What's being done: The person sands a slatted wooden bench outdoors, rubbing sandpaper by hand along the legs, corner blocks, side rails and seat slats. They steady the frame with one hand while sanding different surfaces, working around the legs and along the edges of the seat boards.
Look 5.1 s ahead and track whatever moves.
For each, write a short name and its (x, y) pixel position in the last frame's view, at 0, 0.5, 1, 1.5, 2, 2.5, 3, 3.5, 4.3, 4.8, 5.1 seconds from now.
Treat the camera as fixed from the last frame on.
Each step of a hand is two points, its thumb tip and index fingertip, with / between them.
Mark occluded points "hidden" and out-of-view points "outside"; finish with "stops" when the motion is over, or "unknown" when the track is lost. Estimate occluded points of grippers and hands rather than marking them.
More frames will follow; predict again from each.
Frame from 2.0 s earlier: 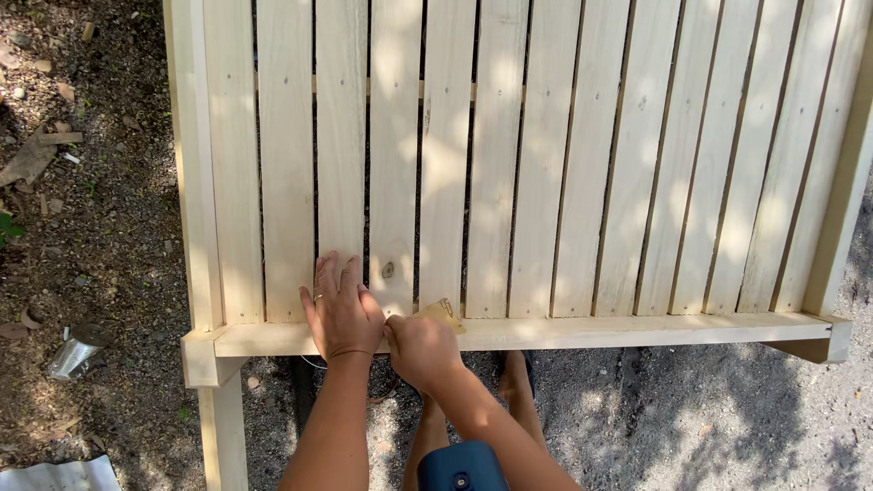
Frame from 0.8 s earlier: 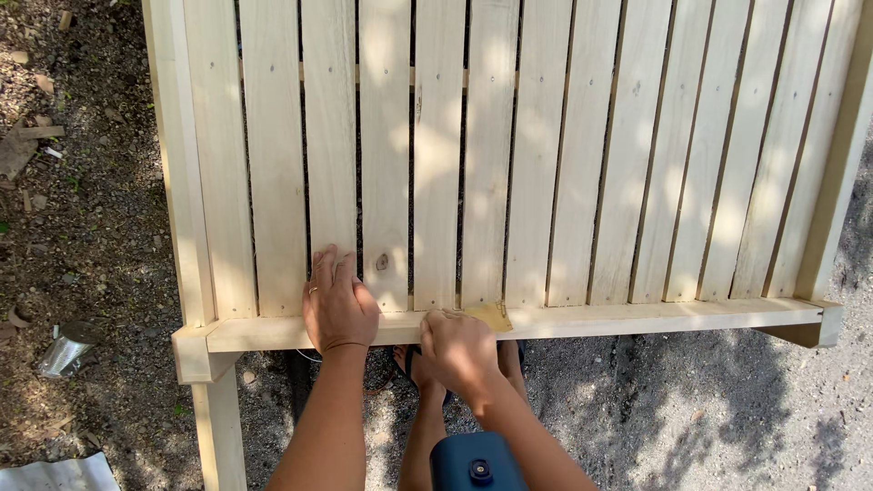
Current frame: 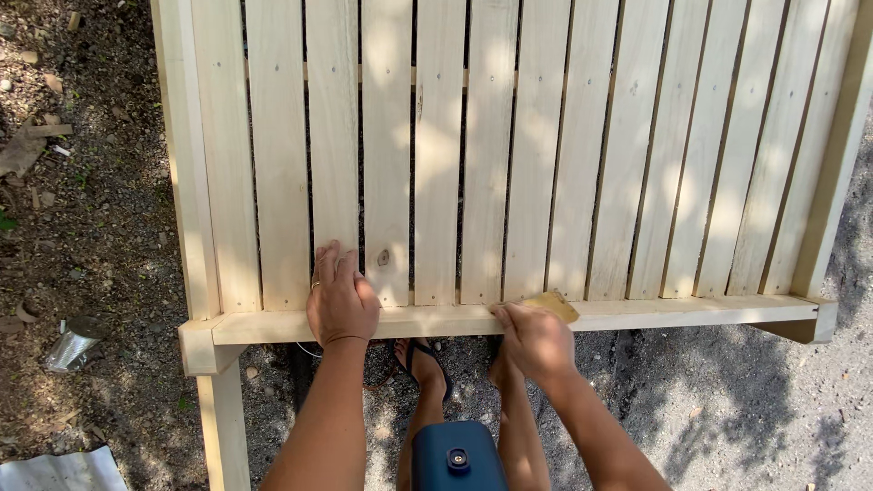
tan sandpaper sheet: (546, 308) (519, 309) (460, 307) (465, 307) (459, 308) (478, 299) (503, 312) (496, 308) (493, 304) (480, 304) (595, 310)
left hand: (355, 278)/(353, 254) (356, 278)/(343, 237) (357, 276)/(349, 242) stops
right hand: (503, 310)/(501, 309) (476, 311)/(473, 317) (406, 317)/(404, 315) (432, 322)/(433, 305) (429, 351)/(425, 321) (439, 328)/(433, 303) (445, 331)/(441, 299) (446, 324)/(444, 297) (445, 326)/(443, 299) (442, 322)/(439, 308) (536, 297)/(532, 299)

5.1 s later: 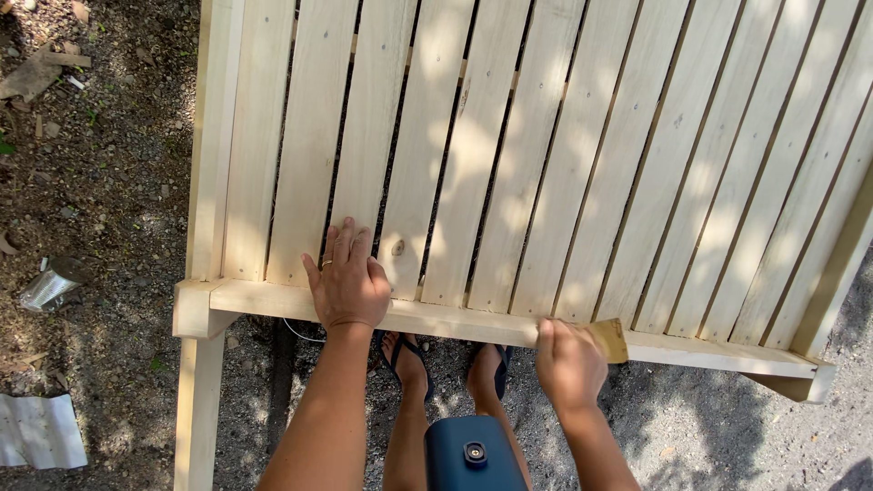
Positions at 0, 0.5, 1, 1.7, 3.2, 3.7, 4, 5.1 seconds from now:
tan sandpaper sheet: (600, 340) (644, 347) (649, 347) (597, 337) (586, 332) (676, 350) (662, 338) (583, 325)
left hand: (369, 262)/(366, 230) (362, 265)/(358, 231) (356, 265)/(355, 233) (339, 260)/(342, 230) (490, 292)/(479, 243) (484, 291)/(475, 243) (480, 291)/(472, 243) (473, 294)/(465, 246)
right hand: (543, 317)/(537, 318) (590, 330)/(582, 323) (590, 326)/(582, 324) (554, 329)/(548, 316) (531, 336)/(524, 319) (595, 336)/(592, 333) (607, 357)/(616, 325) (556, 341)/(545, 323)

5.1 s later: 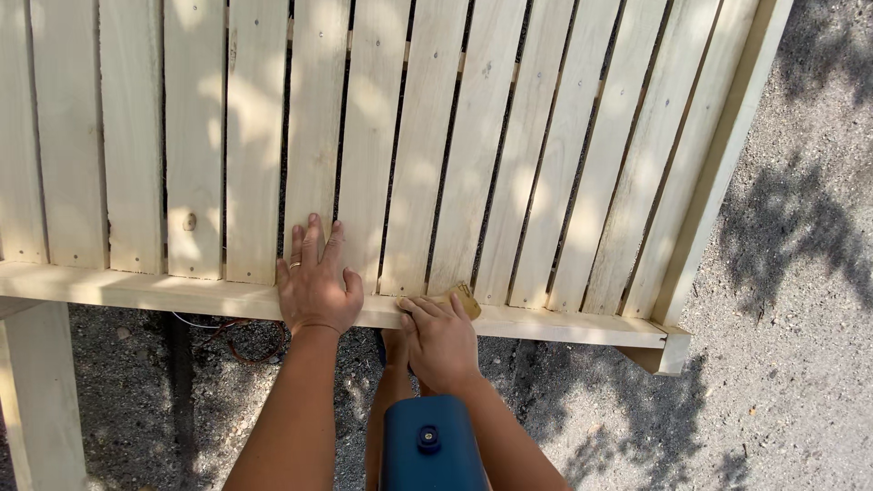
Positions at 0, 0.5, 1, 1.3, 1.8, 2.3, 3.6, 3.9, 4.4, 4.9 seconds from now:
tan sandpaper sheet: (456, 303) (516, 311) (517, 322) (518, 324) (519, 321) (514, 317) (546, 326) (529, 322) (555, 326) (531, 325)
left hand: (344, 274)/(335, 224) (436, 274)/(424, 226) (430, 280)/(422, 233) stops
right hand: (423, 320)/(419, 302) (481, 329)/(477, 316) (472, 330)/(470, 312) (484, 334)/(480, 314) (476, 336)/(474, 314) (477, 331)/(475, 319) (495, 337)/(490, 323) (495, 333)/(490, 326) (503, 327)/(498, 323) (490, 329)/(488, 327)

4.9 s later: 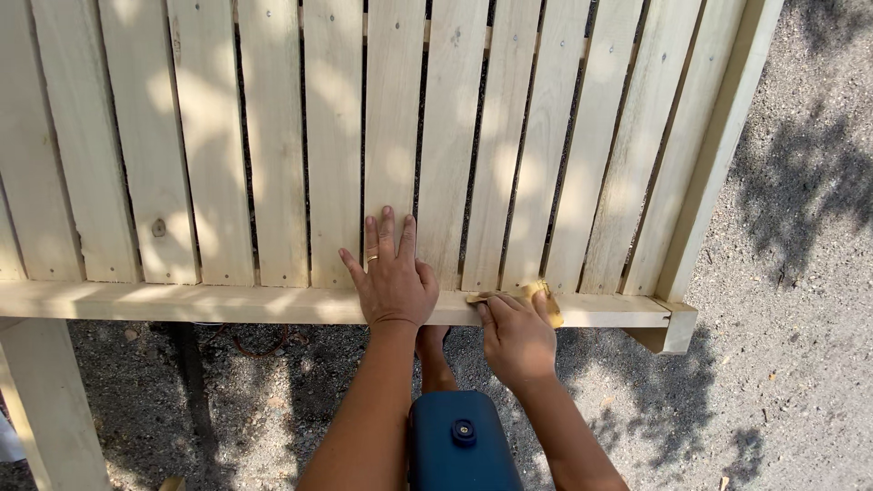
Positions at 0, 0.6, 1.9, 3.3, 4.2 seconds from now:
tan sandpaper sheet: (527, 300) (510, 292) (642, 309) (629, 291) (646, 304)
left hand: (416, 265)/(407, 217) (420, 260)/(411, 216) (418, 265)/(410, 218) (389, 261)/(376, 215) (513, 279)/(505, 225)
right hand: (483, 307)/(482, 305) (482, 300)/(483, 304) (589, 304)/(582, 304) (593, 297)/(589, 294) (607, 306)/(603, 303)

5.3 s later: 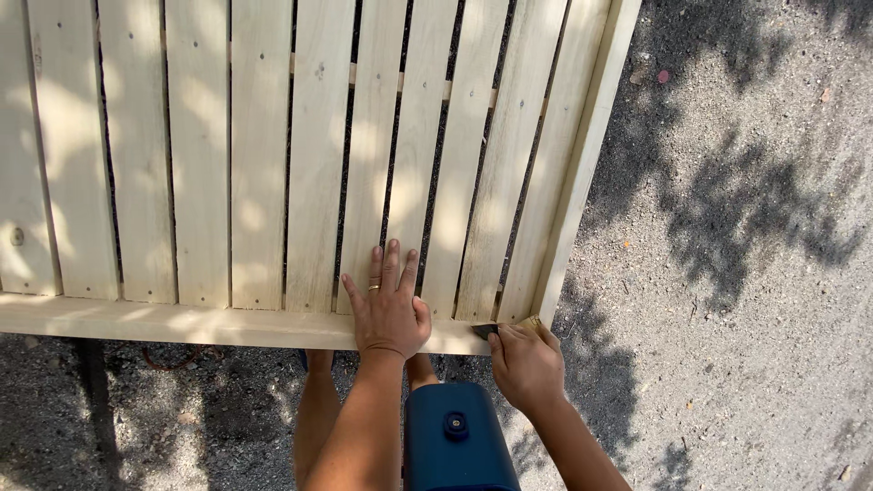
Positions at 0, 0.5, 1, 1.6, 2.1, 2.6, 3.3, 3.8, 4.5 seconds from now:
tan sandpaper sheet: (521, 329) (466, 325) (515, 325) (459, 321) (519, 334) (568, 376) (467, 184) (460, 194) (428, 208)
left hand: (415, 306)/(411, 249) (413, 303)/(411, 255) (409, 308)/(408, 258) (409, 306)/(409, 257) (415, 313)/(415, 264) (411, 326)/(412, 281) (465, 205)/(483, 176) (452, 235)/(485, 224) (426, 246)/(457, 229)
right hand: (506, 338)/(509, 341) (457, 340)/(460, 349) (474, 336)/(474, 333) (456, 337)/(458, 342) (488, 346)/(485, 343) (554, 398)/(559, 383) (546, 343)/(559, 338) (525, 344)/(529, 338) (526, 351)/(535, 352)

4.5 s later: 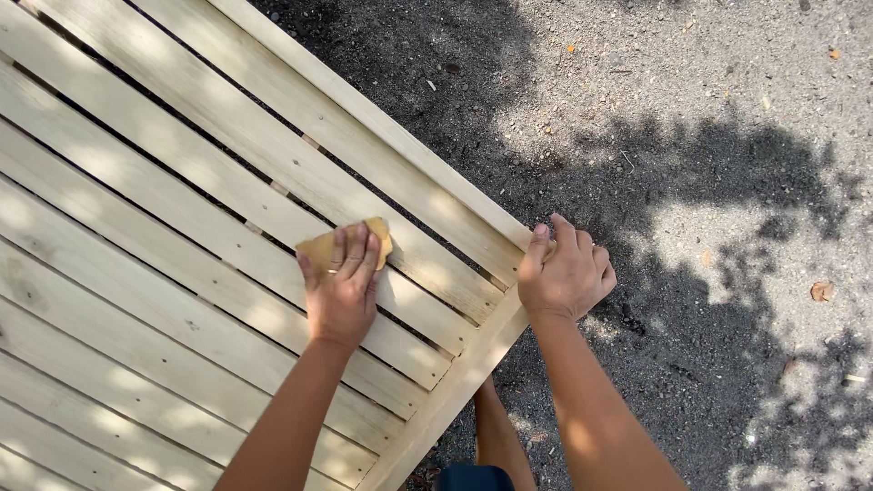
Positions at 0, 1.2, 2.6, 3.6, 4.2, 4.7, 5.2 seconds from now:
tan sandpaper sheet: (344, 247) (370, 186) (347, 230) stops
left hand: (376, 269)/(375, 233) (415, 175)/(393, 139) (485, 273)/(488, 237) (469, 292)/(477, 256) (490, 308)/(501, 267) (476, 311)/(490, 267) (468, 296)/(465, 251)

